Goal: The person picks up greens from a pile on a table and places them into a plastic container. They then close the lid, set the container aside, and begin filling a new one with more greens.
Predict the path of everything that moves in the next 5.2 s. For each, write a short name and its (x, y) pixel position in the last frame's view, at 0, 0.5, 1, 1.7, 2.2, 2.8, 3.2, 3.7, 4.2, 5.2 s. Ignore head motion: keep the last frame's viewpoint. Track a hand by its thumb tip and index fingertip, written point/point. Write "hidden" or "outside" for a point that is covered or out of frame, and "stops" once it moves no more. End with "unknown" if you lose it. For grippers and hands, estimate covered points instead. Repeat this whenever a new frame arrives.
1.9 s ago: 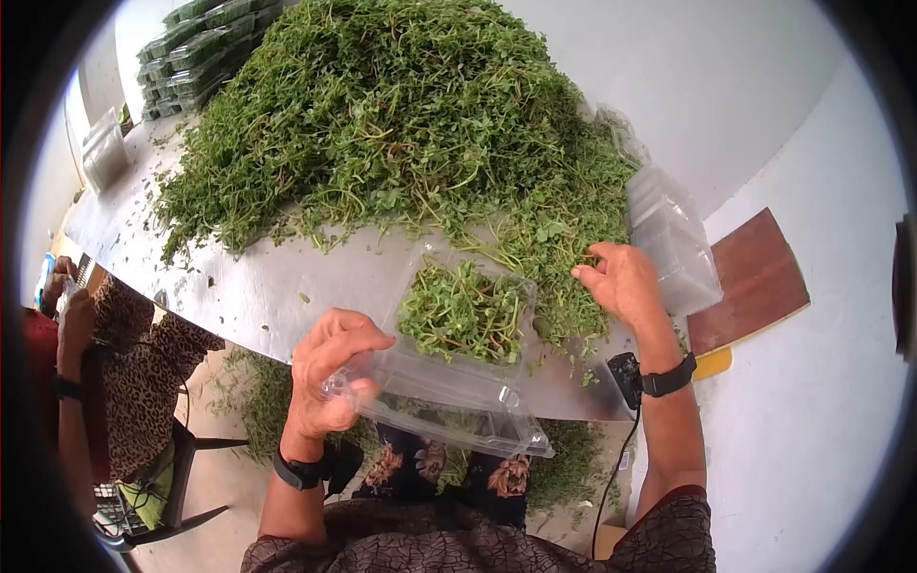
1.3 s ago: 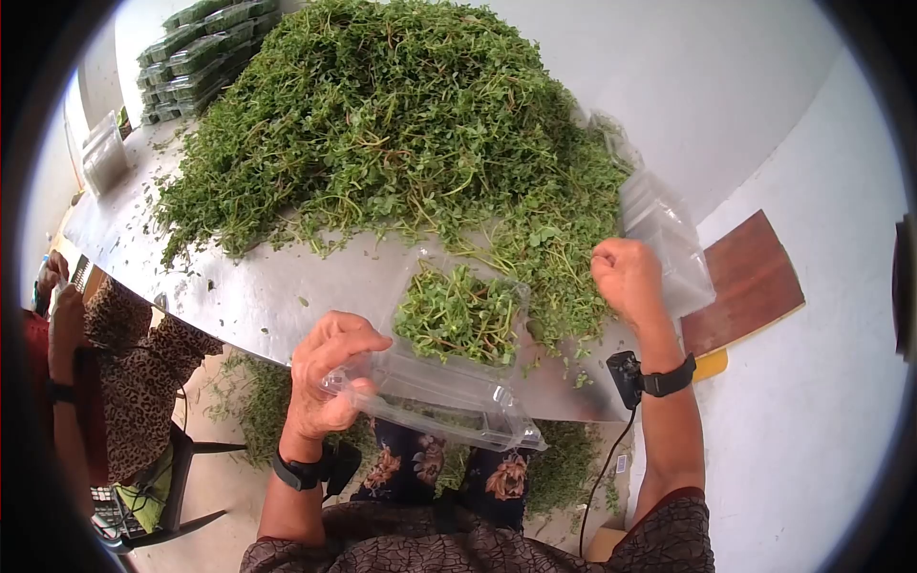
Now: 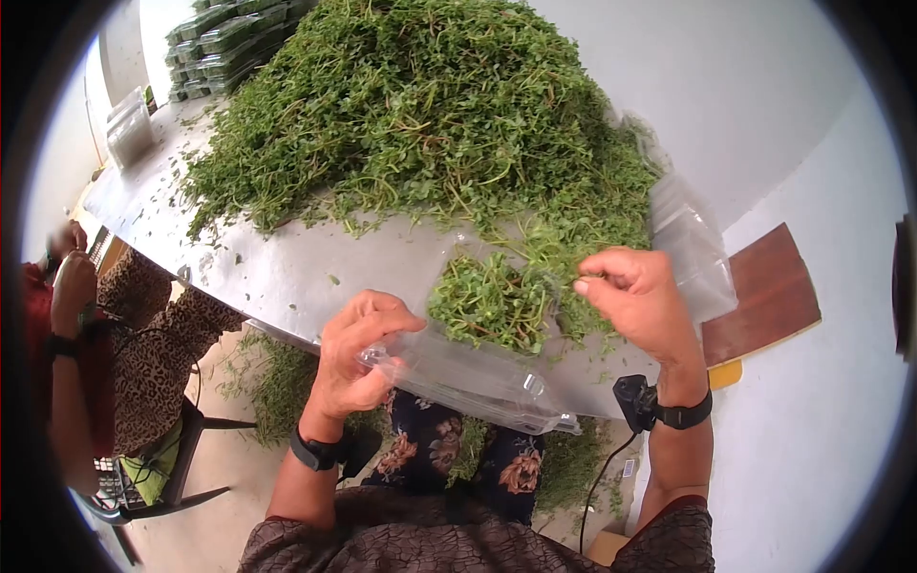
clear plastic clamshell container: (481, 340) (480, 338) (480, 339) (504, 312) (493, 301) (498, 324) (486, 316) (459, 313) (463, 314) (443, 363)
sprig of greens: (549, 266) (514, 257) (513, 276) hidden hidden hidden hidden hidden hidden hidden
long-stemmed sprig of greens: hidden hidden hidden hidden hidden hidden hidden (539, 251) (520, 241) (593, 335)
left hand: (412, 365)/(413, 325) (419, 367)/(416, 325) (418, 370)/(418, 324) (433, 295)/(428, 293) (454, 261)/(443, 259) (445, 313)/(432, 250) (444, 309)/(420, 248) (398, 286)/(394, 256) (400, 288)/(401, 257) (319, 337)/(371, 287)
right hand: (580, 285)/(578, 276) (561, 284)/(550, 260) (573, 299)/(555, 285) (575, 363)/(574, 335) (558, 301)/(552, 305) (558, 331)/(563, 311) (553, 307)/(544, 312) (595, 267)/(606, 242) (549, 258)/(548, 255) (593, 326)/(582, 325)

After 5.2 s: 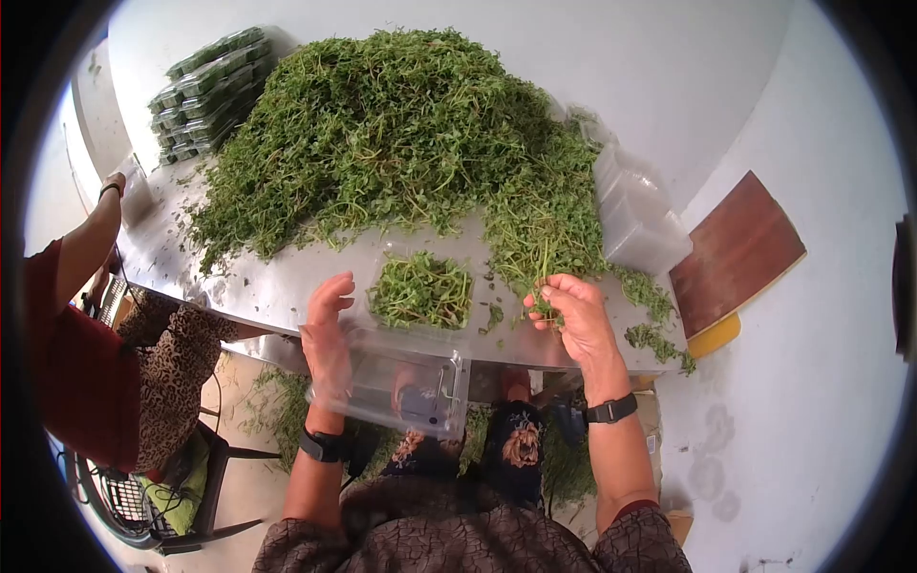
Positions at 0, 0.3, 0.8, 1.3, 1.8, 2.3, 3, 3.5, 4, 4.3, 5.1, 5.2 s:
clear plastic clamshell container: (410, 329) (423, 332) (416, 330) (388, 318) stops
long-stemmed sprig of greens: (543, 294) (544, 296) (628, 332) (646, 333) hidden hidden hidden hidden hidden hidden hidden hidden
loose clump of leafy greens: hidden hidden (543, 261) (543, 261) (540, 267) (578, 301) stops
small bunch of greens: hidden hidden hidden hidden hidden hidden hidden hidden (571, 261) (595, 253) (586, 249) (583, 243)
left hand: (309, 315)/(348, 279) (360, 308)/(363, 285) (368, 295)/(368, 263) (328, 269)/(336, 260) (331, 281)/(336, 276) stops
right hand: (543, 287)/(534, 288) (544, 290)/(534, 289) (627, 319)/(621, 314) (652, 302)/(665, 290) (532, 252)/(545, 209) (583, 274)/(568, 264) (593, 304)/(583, 285) (586, 271)/(595, 270) (569, 267)/(568, 248) (588, 254)/(592, 235) (580, 244)/(577, 235) (573, 238)/(570, 230)

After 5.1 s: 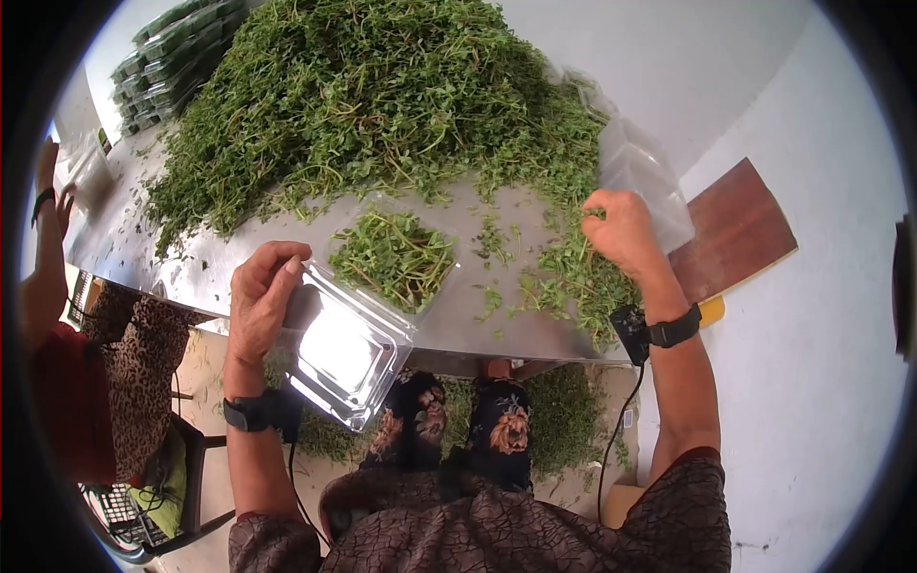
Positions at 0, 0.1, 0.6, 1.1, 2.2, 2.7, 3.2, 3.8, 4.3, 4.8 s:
small bunch of greens: (587, 225) (586, 219) (438, 218) (409, 251) hidden hidden hidden hidden hidden hidden
sprig of greens: hidden hidden hidden hidden (625, 263) (630, 227) (401, 234) hidden hidden hidden
sprig of greens: hidden hidden hidden hidden hidden hidden (570, 244) (569, 242) (556, 222) (421, 223)
right hand: (588, 223)/(584, 211) (583, 216)/(578, 206) (445, 191)/(435, 183) (539, 278)/(542, 245) (629, 267)/(629, 257) (633, 229)/(628, 223) (573, 248)/(578, 233) (584, 246)/(583, 246) (567, 219)/(560, 215) (456, 214)/(446, 194)

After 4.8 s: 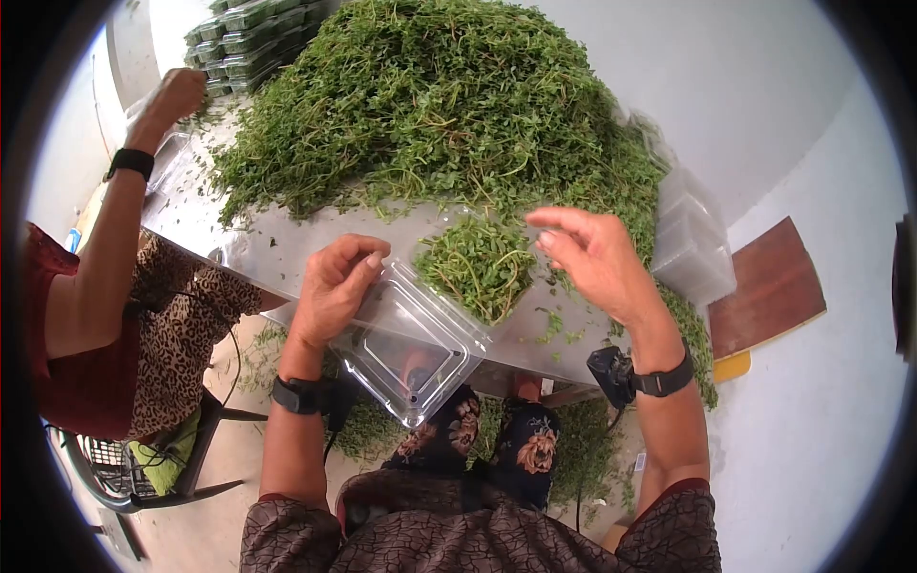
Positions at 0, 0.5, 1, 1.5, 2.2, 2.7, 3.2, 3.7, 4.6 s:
loose clump of leafy greens: (671, 321) (681, 339) (684, 419) hidden hidden hidden hidden hidden hidden
left hand: (379, 257)/(385, 252) (376, 258)/(384, 253) (377, 257)/(386, 252) (377, 258)/(385, 255) (378, 256)/(386, 254) (384, 263)/(391, 255) (394, 273)/(399, 266) (392, 272)/(397, 267) (449, 296)/(443, 268)
right hand: (546, 242)/(535, 222) (593, 327)/(593, 300) (691, 369)/(697, 359) (582, 297)/(566, 259) (710, 387)/(712, 375) (596, 335)/(604, 290) (520, 273)/(526, 235) (525, 277)/(510, 238) (509, 290)/(509, 262)

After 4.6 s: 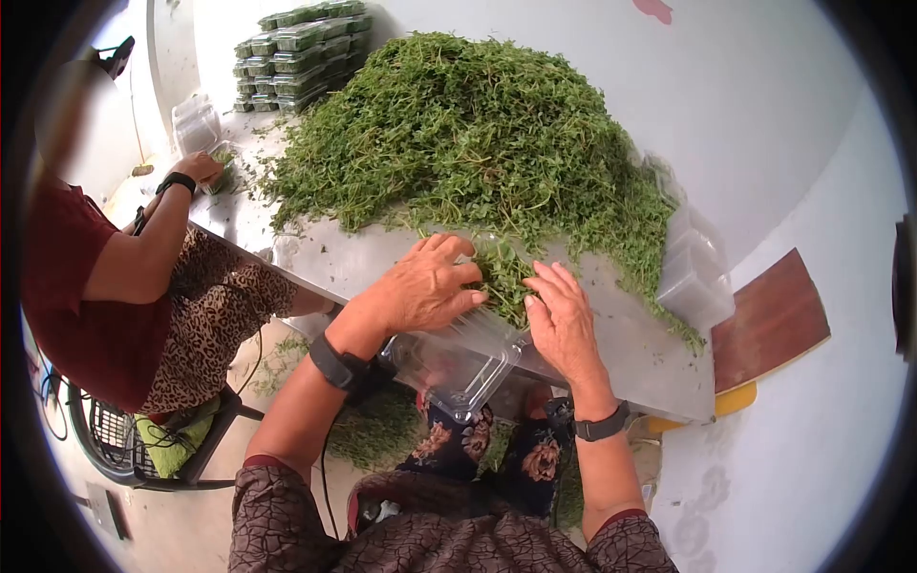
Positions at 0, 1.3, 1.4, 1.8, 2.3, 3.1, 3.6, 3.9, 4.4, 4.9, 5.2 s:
clear plastic clamshell container: (480, 315) (483, 319) (483, 319) (483, 324) (507, 280) (514, 295) (510, 328) (511, 339) (509, 342) stops
left hand: (480, 299)/(475, 276) (407, 293)/(443, 257) (394, 318)/(435, 280) (411, 360)/(436, 331) (466, 262)/(467, 256) (472, 292)/(466, 261) (459, 291)/(461, 275) (462, 304)/(465, 297) (458, 317)/(459, 295) (458, 338)/(449, 327) (455, 346)/(445, 333)
right hand: (530, 299)/(530, 276) (565, 348)/(572, 302) (549, 375)/(554, 330) (510, 393)/(520, 357) (549, 316)/(549, 302) (571, 300)/(573, 289) (570, 332)/(574, 325) (575, 339)/(579, 330) (566, 347)/(570, 340) (562, 359)/(571, 352) (559, 364)/(571, 357)

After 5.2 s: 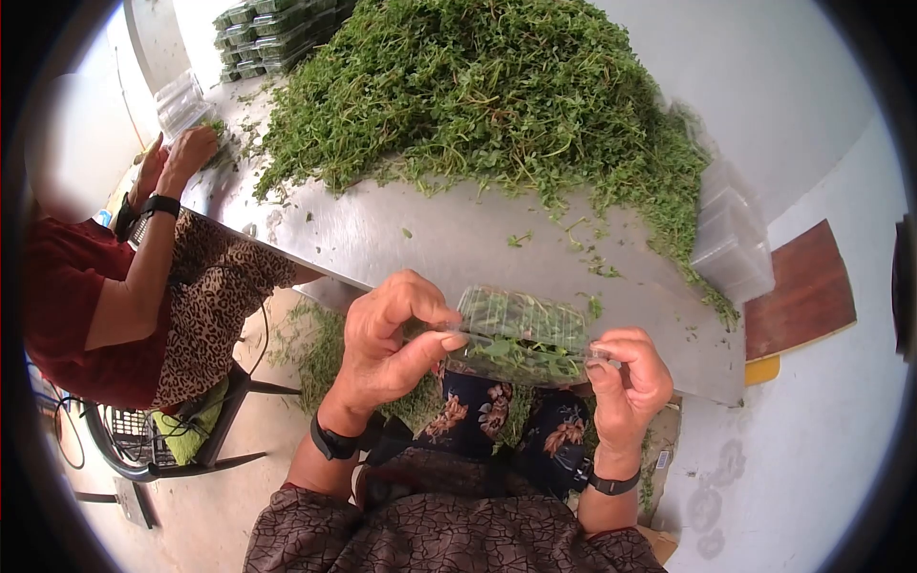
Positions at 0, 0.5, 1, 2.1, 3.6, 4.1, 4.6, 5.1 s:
left hand: (457, 339)/(444, 323) (460, 340)/(443, 329) (458, 337)/(446, 322) (428, 346)/(443, 330) (425, 344)/(442, 335) (426, 344)/(439, 340) stops
right hand: (584, 361)/(598, 349) (582, 363)/(596, 353) (583, 357)/(595, 349) (602, 362)/(605, 353) (604, 365)/(607, 362) (602, 366)/(608, 364) (587, 373)/(605, 361) (590, 367)/(603, 367)

